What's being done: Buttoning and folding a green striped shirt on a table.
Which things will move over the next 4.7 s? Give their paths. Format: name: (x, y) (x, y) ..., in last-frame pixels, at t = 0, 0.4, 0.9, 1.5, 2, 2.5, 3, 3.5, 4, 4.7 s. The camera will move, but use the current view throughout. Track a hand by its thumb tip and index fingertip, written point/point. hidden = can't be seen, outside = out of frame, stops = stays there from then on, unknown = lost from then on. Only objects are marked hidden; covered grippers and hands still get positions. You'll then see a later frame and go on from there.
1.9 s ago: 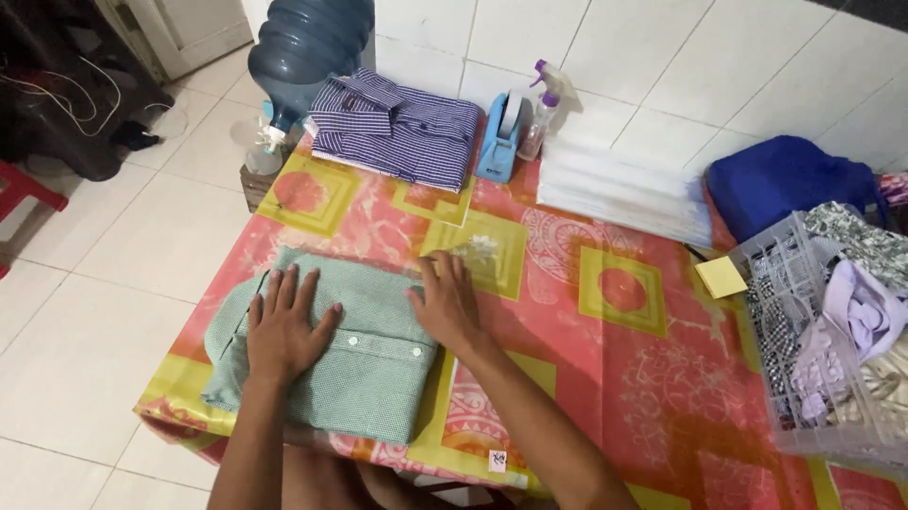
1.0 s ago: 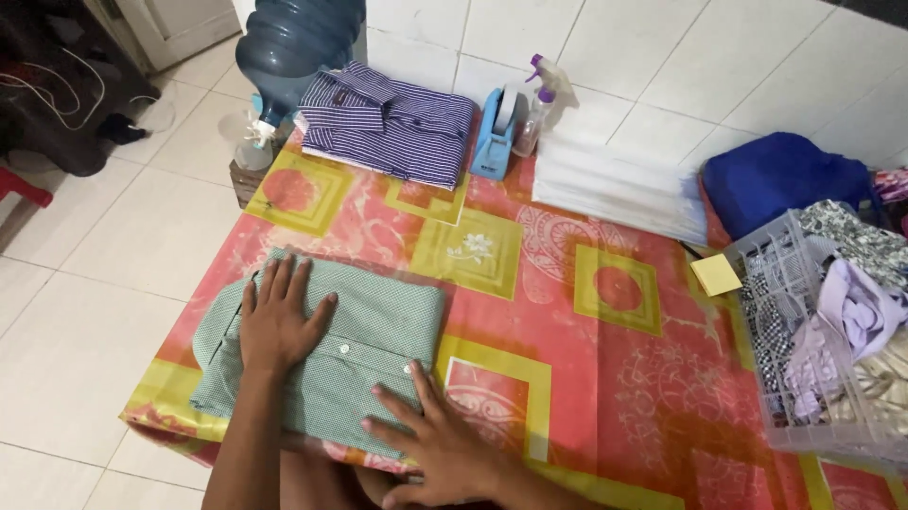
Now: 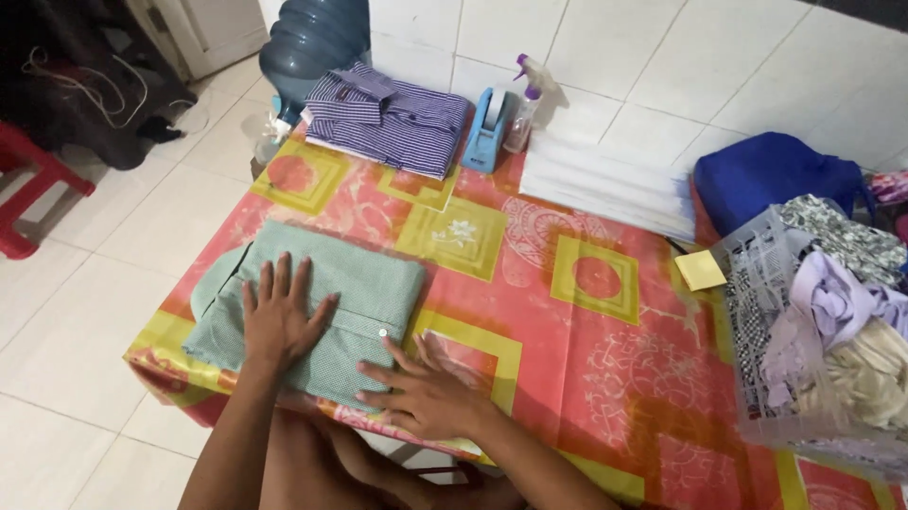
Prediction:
green striped shirt: (312, 312) (308, 311) (304, 303) (303, 305) (354, 316) (422, 301) (441, 320) stops
left hand: (335, 296)/(307, 259) (334, 295)/(305, 259) (332, 294)/(305, 258) (336, 293)/(309, 260) (323, 289)/(340, 282) (291, 294)/(326, 281) (395, 307)/(387, 280) (417, 301)/(415, 297) stops
right hand: (383, 420)/(358, 404) (381, 404)/(388, 380) (365, 404)/(368, 415) (381, 324)/(371, 328) (349, 214)/(336, 196) (515, 276)/(511, 273) (509, 326)/(521, 316) (443, 280)/(443, 281) (430, 295)/(430, 294) (423, 307)/(422, 298)

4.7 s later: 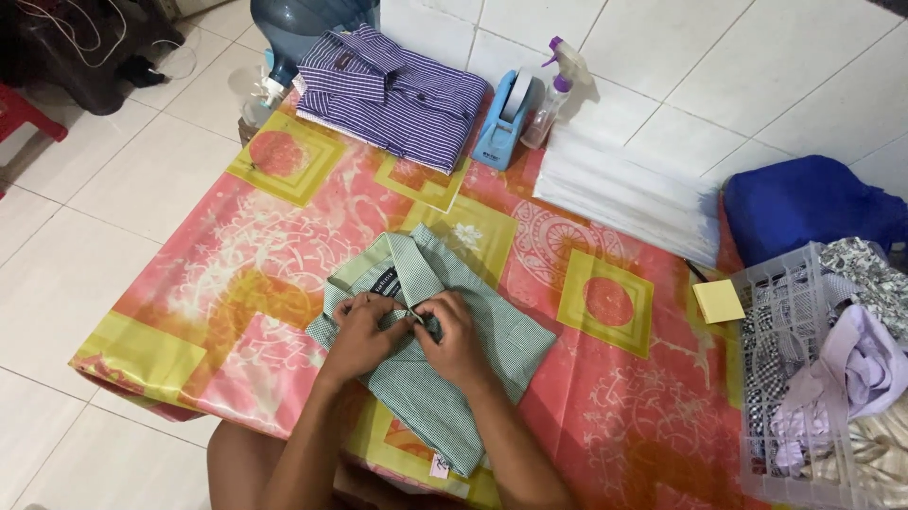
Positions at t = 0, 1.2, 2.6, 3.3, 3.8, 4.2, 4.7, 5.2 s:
left hand: (411, 319)/(409, 315) (401, 302)/(405, 327) (403, 307)/(405, 317) stops

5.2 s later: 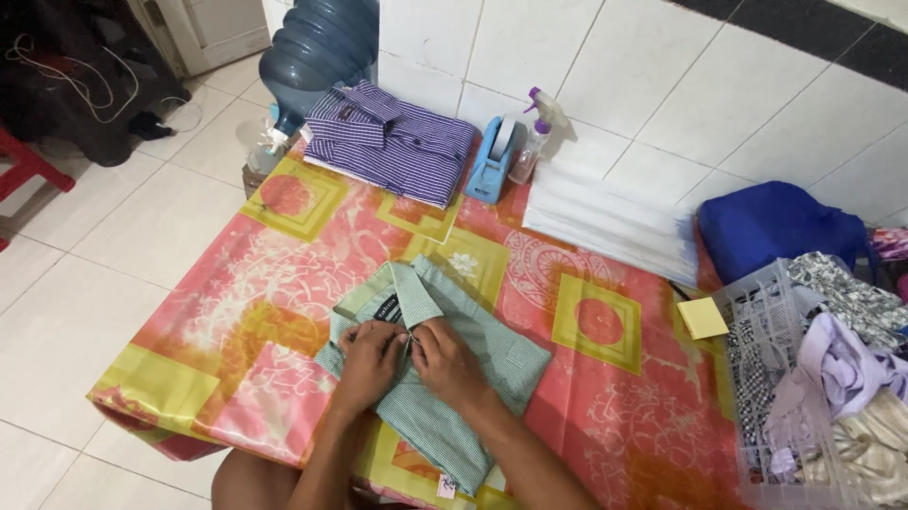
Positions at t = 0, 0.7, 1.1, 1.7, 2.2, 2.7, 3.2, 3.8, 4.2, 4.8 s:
left hand: (406, 334)/(409, 337) (406, 337)/(405, 333) (406, 339)/(406, 333) (402, 339)/(409, 313) (402, 337)/(413, 319) (405, 338)/(413, 318) (402, 335)/(407, 313) (403, 322)/(395, 318) (407, 325)/(376, 310) (415, 357)/(371, 318)
right hand: (415, 342)/(414, 337) (415, 342)/(411, 333) (418, 339)/(411, 333) (414, 334)/(411, 333) (415, 332)/(413, 331) (417, 337)/(417, 328) (421, 336)/(420, 325) (419, 356)/(413, 337) (418, 368)/(414, 342) (481, 373)/(478, 343)

